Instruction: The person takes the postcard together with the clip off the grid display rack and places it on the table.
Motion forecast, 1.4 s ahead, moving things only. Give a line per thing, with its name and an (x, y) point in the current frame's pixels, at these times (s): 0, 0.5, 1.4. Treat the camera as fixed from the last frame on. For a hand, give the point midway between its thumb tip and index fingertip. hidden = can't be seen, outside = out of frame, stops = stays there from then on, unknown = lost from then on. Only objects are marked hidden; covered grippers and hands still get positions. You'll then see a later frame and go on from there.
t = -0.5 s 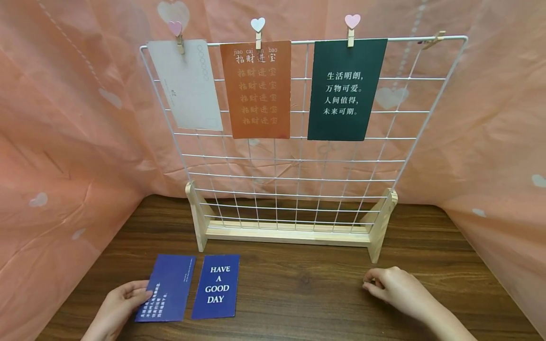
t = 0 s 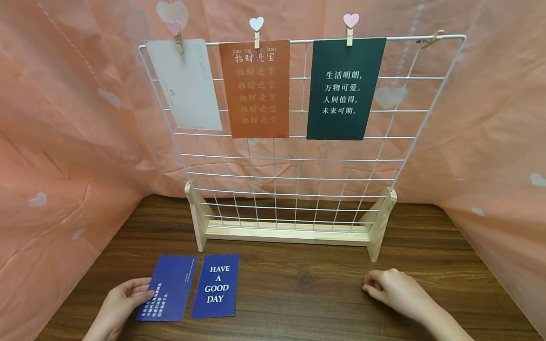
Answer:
left hand: (158, 286) (157, 287) (187, 249)
right hand: (369, 288) (367, 288) (363, 268)

